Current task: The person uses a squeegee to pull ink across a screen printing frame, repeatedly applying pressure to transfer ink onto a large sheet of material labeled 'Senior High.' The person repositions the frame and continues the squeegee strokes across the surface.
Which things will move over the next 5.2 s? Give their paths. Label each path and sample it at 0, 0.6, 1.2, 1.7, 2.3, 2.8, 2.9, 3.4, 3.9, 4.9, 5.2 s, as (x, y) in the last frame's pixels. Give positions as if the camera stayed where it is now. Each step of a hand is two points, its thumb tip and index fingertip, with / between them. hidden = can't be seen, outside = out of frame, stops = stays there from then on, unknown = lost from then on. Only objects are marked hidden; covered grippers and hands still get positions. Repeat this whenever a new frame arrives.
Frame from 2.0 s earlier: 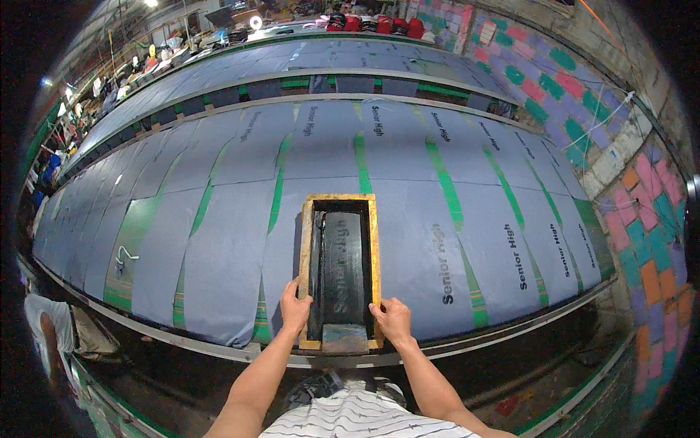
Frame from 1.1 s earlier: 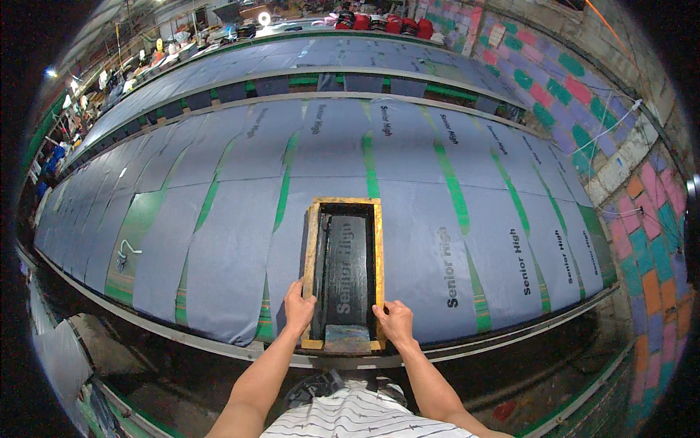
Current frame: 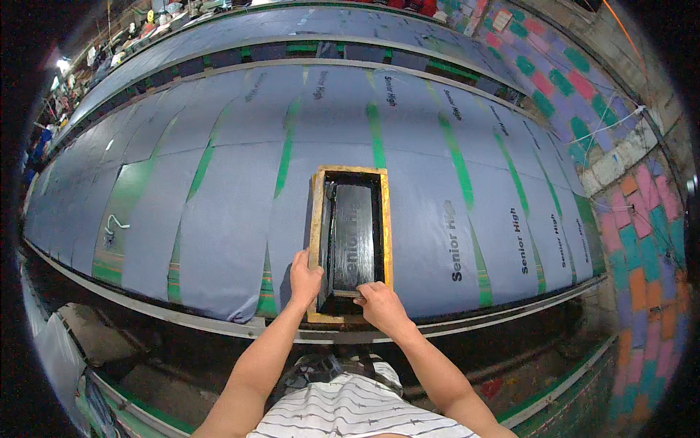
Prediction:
wooden screen printing frame: (351, 243) (351, 243) (351, 244) (350, 245) (351, 244) (351, 243) (351, 243) (351, 244) (342, 229) (251, 239) (251, 239)
ink-stained squeegee: (347, 296) (352, 281) (353, 192) (354, 179) (352, 287) (353, 310) (355, 311) (249, 308) stops
left hand: (317, 268)/(308, 250) (318, 272)/(308, 254) (319, 275)/(310, 256) (318, 277)/(308, 258) (318, 271)/(308, 252) (318, 268)/(309, 249) (317, 268)/(308, 249) (316, 271)/(307, 251) (306, 264)/(297, 241) (221, 265)/(217, 245) (221, 265)/(217, 245)
right hand: (361, 300)/(360, 292) (368, 295)/(360, 281) (361, 196)/(362, 194) (360, 184)/(364, 181) (367, 297)/(362, 288) (361, 326)/(363, 306) (369, 309)/(376, 292) (380, 280)/(388, 281) (378, 274)/(385, 272) (277, 277)/(288, 279) (276, 278)/(288, 277)

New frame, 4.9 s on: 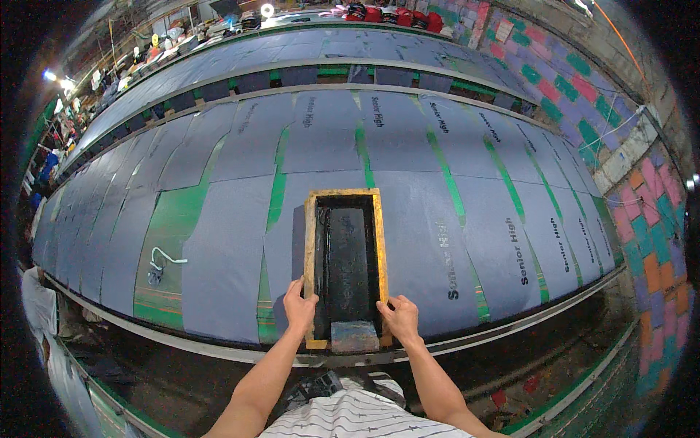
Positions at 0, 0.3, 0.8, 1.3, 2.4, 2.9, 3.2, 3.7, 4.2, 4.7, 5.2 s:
ink-stained squeegee: (354, 336) (354, 336) (354, 336) (354, 336) (352, 323) (347, 234) (344, 215) (341, 204) (336, 233) (348, 277) (348, 210)
right hand: (379, 303)/(386, 303) (377, 304)/(385, 302) (377, 304)/(385, 301) (375, 309)/(386, 299) (364, 332)/(356, 320) (356, 242)/(352, 237) (353, 220)/(352, 215) (350, 209)/(349, 203) (346, 232)/(338, 229) (361, 274)/(356, 270) (356, 213)/(356, 209)

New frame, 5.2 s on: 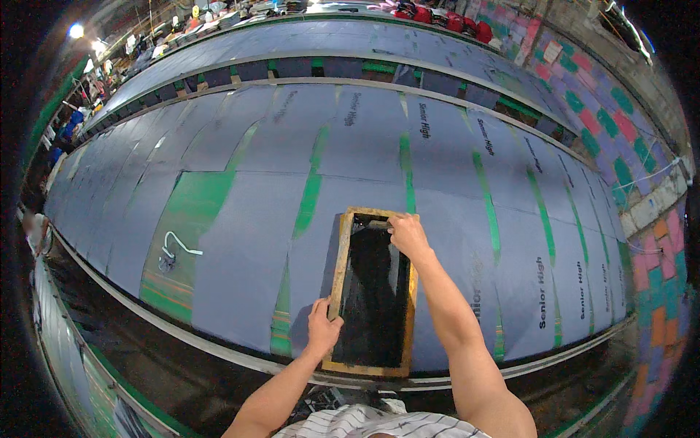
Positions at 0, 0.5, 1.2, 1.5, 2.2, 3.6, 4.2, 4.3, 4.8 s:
wooden screen printing frame: (374, 290) (374, 289) (373, 289) (374, 292) (372, 291) (270, 270) (263, 273) stops
ink-stained squeegee: (383, 226) (373, 306) (371, 357) (262, 341) stops
left hand: (337, 318)/(328, 298) (337, 316)/(329, 296) (337, 313)/(328, 293) (337, 313)/(328, 292) (335, 314)/(326, 294) (236, 294)/(233, 272) (232, 297)/(228, 276) stops
right hand: (391, 231)/(392, 226) (387, 317)/(384, 310) (375, 375)/(374, 359) (401, 333)/(414, 322) (399, 328)/(408, 326) (293, 314)/(304, 312) (285, 315)/(296, 314) stops

